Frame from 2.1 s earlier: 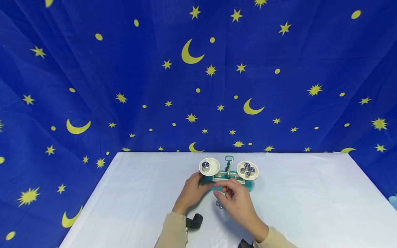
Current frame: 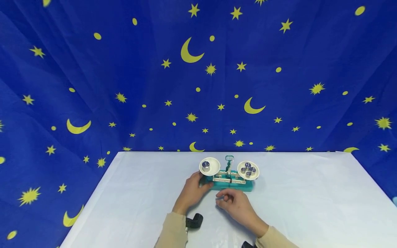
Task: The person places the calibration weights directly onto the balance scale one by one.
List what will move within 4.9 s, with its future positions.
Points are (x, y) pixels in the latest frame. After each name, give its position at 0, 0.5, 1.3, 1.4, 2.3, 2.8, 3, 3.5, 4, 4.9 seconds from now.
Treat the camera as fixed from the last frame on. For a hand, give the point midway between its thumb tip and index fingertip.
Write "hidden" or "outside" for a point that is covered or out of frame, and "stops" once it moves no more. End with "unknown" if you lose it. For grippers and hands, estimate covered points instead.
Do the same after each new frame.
medium silver calibration weight: (218, 203) (218, 202) (219, 202) (219, 202) (218, 202) (219, 200) (219, 200) (218, 198) (217, 194) (216, 183)
right hand: (215, 201) (215, 202) (216, 203) (216, 203) (217, 202) (218, 200) (218, 199) (217, 199) (217, 195) (214, 184)

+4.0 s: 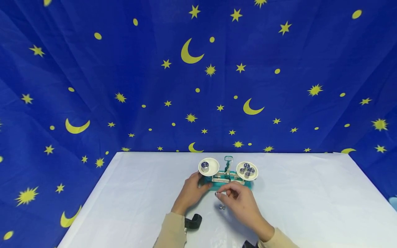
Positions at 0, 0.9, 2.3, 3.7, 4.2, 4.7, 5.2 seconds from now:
medium silver calibration weight: (216, 194) (215, 184) (208, 174) stops
right hand: (216, 195) (214, 184) (207, 174) (207, 171) (209, 171) (213, 176) (215, 185)

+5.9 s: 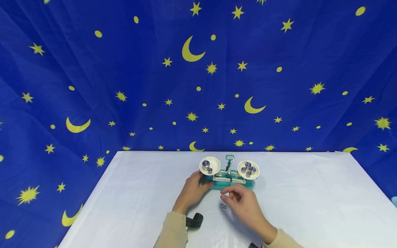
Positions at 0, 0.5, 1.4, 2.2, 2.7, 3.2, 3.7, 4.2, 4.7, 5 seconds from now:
small silver calibration weight: (221, 206) (221, 206) (221, 206) (222, 207) (222, 206) (222, 206) (221, 206) (220, 202) (219, 198) (219, 195)
right hand: (220, 196) (219, 203) (218, 208) (220, 207) (220, 207) (220, 207) (220, 206) (218, 203) (218, 199) (218, 196)

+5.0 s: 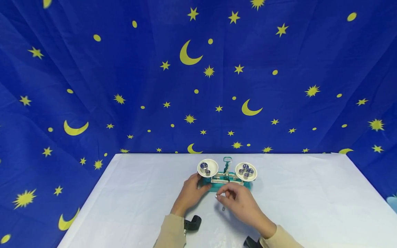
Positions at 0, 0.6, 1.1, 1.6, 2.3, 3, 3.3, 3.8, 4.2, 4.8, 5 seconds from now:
small silver calibration weight: (216, 196) (215, 189) (214, 182) (213, 178) (213, 171) (211, 168) stops
right hand: (216, 197) (214, 190) (214, 184) (212, 179) (212, 171) (210, 168) stops

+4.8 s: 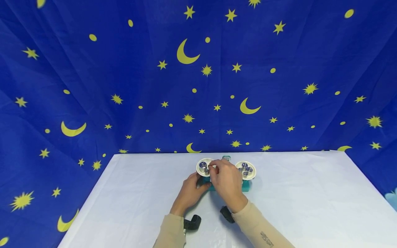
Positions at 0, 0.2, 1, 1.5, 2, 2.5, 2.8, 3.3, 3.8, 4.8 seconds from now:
right hand: (209, 167) (210, 167) (218, 175) (221, 184) (220, 193) (220, 199) (220, 201) (220, 204) (221, 206) (221, 208)

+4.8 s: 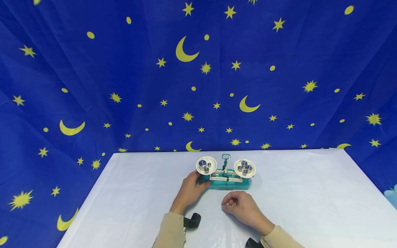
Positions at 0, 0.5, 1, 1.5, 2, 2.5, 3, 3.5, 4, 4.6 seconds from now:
tiny silver calibration weight: (223, 205) (223, 205) (222, 203) (222, 200) (222, 197) (220, 192) (218, 189) (216, 183) (213, 179) (210, 175)
right hand: (221, 207) (221, 206) (221, 204) (221, 201) (220, 197) (219, 194) (217, 190) (215, 185) (212, 181) (208, 177)

